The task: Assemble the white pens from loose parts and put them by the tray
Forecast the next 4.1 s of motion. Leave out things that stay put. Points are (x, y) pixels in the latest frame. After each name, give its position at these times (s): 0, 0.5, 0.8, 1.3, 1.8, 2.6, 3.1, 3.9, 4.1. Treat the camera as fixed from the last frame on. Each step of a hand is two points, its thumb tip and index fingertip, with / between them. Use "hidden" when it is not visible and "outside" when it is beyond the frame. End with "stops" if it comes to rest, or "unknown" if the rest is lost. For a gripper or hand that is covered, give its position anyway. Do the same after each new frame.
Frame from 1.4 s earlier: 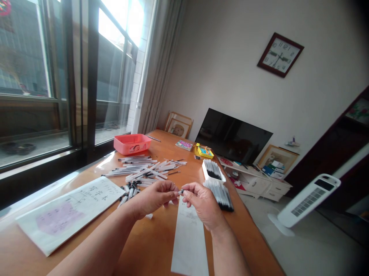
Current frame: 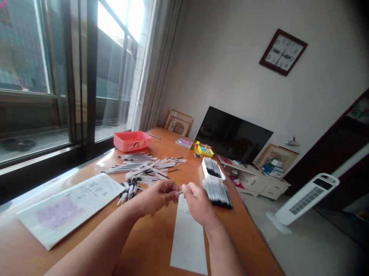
white pen: (179, 192) (180, 193) (182, 192) (183, 191) (184, 189) (183, 187) (164, 186) (167, 181) (168, 181)
left hand: (180, 193)/(179, 196) (185, 195)/(179, 197) (182, 192)/(177, 203) (181, 193)/(177, 204) (183, 192)/(179, 200) (183, 195)/(177, 199) (168, 170)/(163, 176) stops
right hand: (184, 185)/(188, 198) (183, 186)/(189, 198) (187, 184)/(191, 197) (189, 183)/(192, 195) (194, 178)/(189, 187) (191, 179)/(188, 188) (191, 211)/(190, 206) (175, 196)/(176, 198) (175, 196)/(176, 197)

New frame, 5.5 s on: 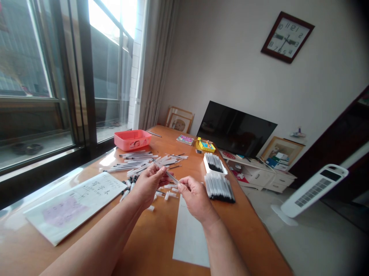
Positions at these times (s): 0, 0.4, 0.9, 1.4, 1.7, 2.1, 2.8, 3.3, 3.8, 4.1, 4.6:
white pen: (172, 178) (173, 178) (167, 168) (181, 179) (214, 179) (216, 185) (217, 186) hidden hidden hidden hidden
left hand: (170, 168)/(165, 172) (170, 167)/(165, 171) (171, 169)/(170, 165) (177, 181)/(182, 177) (172, 175)/(173, 169) (171, 173)/(172, 170) (170, 172)/(171, 171) (164, 167)/(163, 166) (153, 180)/(156, 180) (149, 190)/(154, 190) (154, 186)/(157, 188)
right hand: (180, 184)/(178, 188) (179, 184)/(178, 187) (181, 180)/(180, 179) (185, 178)/(185, 180) (217, 179)/(218, 178) (222, 184)/(222, 185) (220, 189)/(220, 189) (206, 183)/(206, 184) (181, 191)/(178, 191) (178, 192)/(176, 192) (175, 190)/(173, 188)

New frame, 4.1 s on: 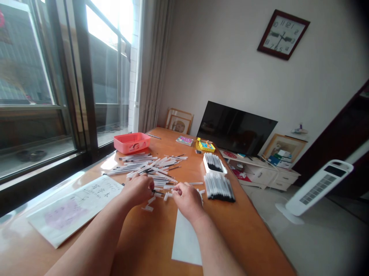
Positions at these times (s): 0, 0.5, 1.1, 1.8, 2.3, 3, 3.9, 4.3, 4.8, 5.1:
thin pen refill: hidden hidden (169, 178) (137, 161) (121, 160) (106, 158) (109, 159) (110, 157) (117, 159) (118, 159)
left hand: (148, 191)/(153, 191) (152, 187)/(156, 190) (170, 175)/(168, 179) (146, 160)/(147, 163) (132, 159)/(132, 160) (118, 157)/(119, 157) (121, 158)/(120, 158) (122, 158)/(122, 157) (129, 158)/(128, 158) (130, 157)/(128, 158)
right hand: (177, 192)/(174, 193) (174, 191)/(172, 189) (175, 185)/(172, 187) (207, 180)/(205, 179) (206, 167)/(205, 164) (176, 180)/(173, 181) (170, 181)/(166, 182) (166, 183)/(162, 183) (171, 187)/(167, 188) (163, 184)/(161, 185)

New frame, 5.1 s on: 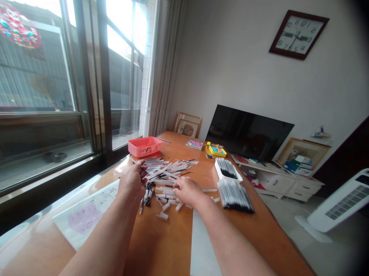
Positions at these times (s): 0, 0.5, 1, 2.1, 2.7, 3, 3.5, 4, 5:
thin pen refill: (134, 163) (134, 161) (139, 162) (153, 166) (160, 164) hidden hidden hidden hidden
white pen barrel: hidden hidden (175, 182) (179, 180) (180, 182) (173, 175) (172, 172) (168, 173) (147, 168)
left hand: (146, 161)/(144, 162) (145, 162)/(146, 162) (152, 162)/(151, 162) (162, 165)/(158, 165) (169, 166)/(169, 164) (177, 169)/(177, 166) (179, 171)/(181, 169) (169, 162)/(174, 178) (150, 159)/(150, 172)
right hand: (177, 189)/(175, 191) (158, 190)/(159, 190) (182, 171)/(182, 167) (196, 185)/(199, 187) (185, 189)/(187, 190) (178, 193)/(177, 193) (216, 186)/(215, 188) (217, 202)/(214, 202) (212, 181)/(207, 178)

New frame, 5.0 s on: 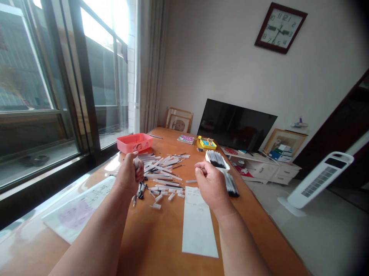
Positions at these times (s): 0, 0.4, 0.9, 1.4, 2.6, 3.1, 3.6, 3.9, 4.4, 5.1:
white pen barrel: (136, 163) (136, 163) (134, 161) (117, 160) (129, 162) (130, 163) (130, 163) (130, 162) (134, 163) (141, 163)
small black pen tip: hidden hidden hidden hidden (150, 197) (148, 212) (167, 188) stops
bunch of black and white pen parts: (140, 192) (140, 192) (140, 192) (140, 192) (165, 175) (167, 172) (167, 172) (167, 172) (167, 172) (175, 178)
left hand: (139, 154)/(140, 167) (140, 154)/(140, 166) (137, 153)/(139, 165) (118, 150)/(124, 161) (129, 153)/(135, 164) (129, 154)/(135, 165) (129, 154)/(134, 164) (130, 154)/(134, 164) (134, 154)/(139, 164) (142, 156)/(145, 166)
right hand: (199, 170)/(195, 168) (211, 192)/(208, 192) (198, 197)/(194, 191) (149, 186)/(147, 182) (170, 187)/(169, 185) (149, 204)/(150, 192) (162, 184)/(160, 181) (141, 187)/(138, 185) (168, 180)/(169, 182) (174, 188)/(173, 177)

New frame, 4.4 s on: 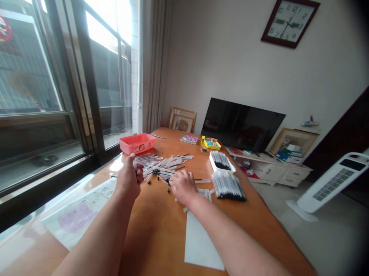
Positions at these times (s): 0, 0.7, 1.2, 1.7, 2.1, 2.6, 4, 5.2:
white pen barrel: (135, 165) (143, 164) (143, 165) (143, 164) (144, 166) (163, 171) (184, 184) (185, 186)
small black pen tip: (169, 191) (169, 191) (169, 191) (169, 191) (160, 204) (185, 184) (188, 185) hidden
bunch of black and white pen parts: (167, 178) (176, 183) (179, 184) stops
left hand: (135, 155)/(140, 165) (144, 157)/(147, 168) (144, 157)/(146, 167) (144, 157)/(147, 168) (145, 157)/(149, 168) (164, 162)/(168, 179) (185, 182)/(181, 198) (185, 184)/(179, 200)
right hand: (170, 182)/(172, 184) (176, 191)/(176, 179) (192, 180)/(187, 179) (187, 188)/(180, 186) (163, 206)/(159, 207) (188, 184)/(186, 185) (192, 186)/(189, 184) (191, 190)/(191, 193)

